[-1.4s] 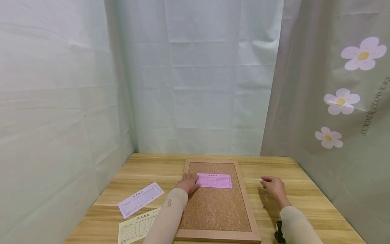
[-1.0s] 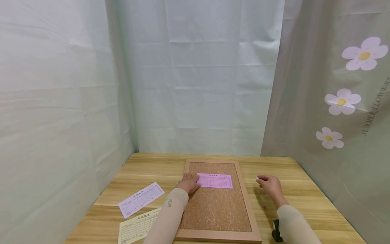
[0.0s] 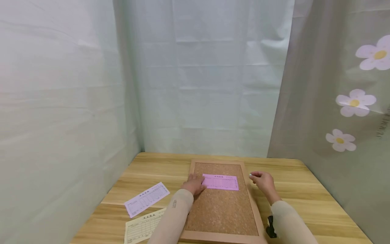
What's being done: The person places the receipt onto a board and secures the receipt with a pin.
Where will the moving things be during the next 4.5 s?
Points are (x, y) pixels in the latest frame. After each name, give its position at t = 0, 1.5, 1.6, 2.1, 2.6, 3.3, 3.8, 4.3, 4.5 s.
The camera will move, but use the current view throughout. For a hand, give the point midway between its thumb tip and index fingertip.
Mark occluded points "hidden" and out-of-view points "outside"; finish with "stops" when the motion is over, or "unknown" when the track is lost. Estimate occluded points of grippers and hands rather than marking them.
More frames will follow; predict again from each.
small white push pin: (250, 176) (233, 171) (232, 171) (229, 171) (226, 171) (223, 172) (220, 173) stops
right hand: (244, 176) (228, 173) (227, 173) (224, 173) (221, 174) (218, 174) (216, 175) stops

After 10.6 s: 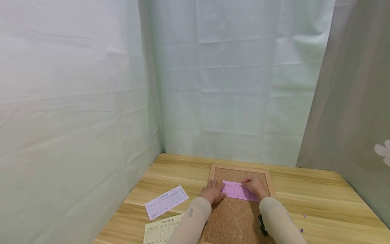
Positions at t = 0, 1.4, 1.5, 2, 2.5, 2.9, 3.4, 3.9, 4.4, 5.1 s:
right hand: (237, 186) (237, 187) (237, 187) (237, 187) (237, 187) (237, 186) (241, 186) (247, 188) (256, 194) (259, 204)

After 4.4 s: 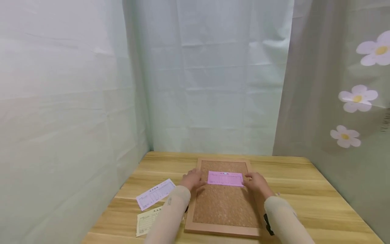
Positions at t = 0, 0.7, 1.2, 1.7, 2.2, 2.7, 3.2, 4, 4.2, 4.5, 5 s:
left hand: (198, 177) (192, 175) (188, 175) (179, 173) (167, 169) (155, 169) (143, 175) (130, 186) (128, 189) stops
right hand: (238, 179) (241, 188) (241, 193) stops

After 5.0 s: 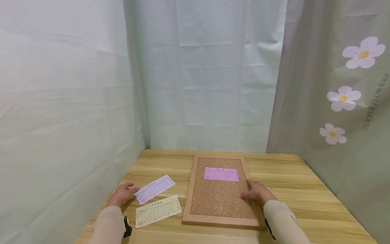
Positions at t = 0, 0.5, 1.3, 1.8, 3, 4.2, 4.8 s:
pale lavender-white receipt: (155, 189) (155, 189) (151, 189) (149, 190) (149, 190) (146, 193) (149, 193)

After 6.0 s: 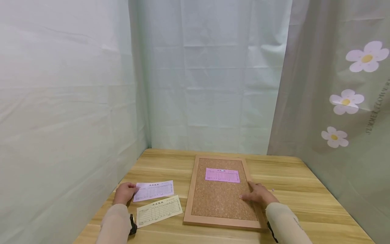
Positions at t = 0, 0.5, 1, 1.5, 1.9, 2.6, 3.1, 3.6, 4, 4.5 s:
pale lavender-white receipt: (154, 190) (154, 185) (158, 177) (165, 173) (174, 171) (187, 172) (195, 173) (204, 176) (210, 178) (215, 179)
left hand: (129, 189) (130, 181) (134, 173) (142, 170) (151, 167) (165, 166) (173, 168) (182, 169) (188, 170) (193, 172)

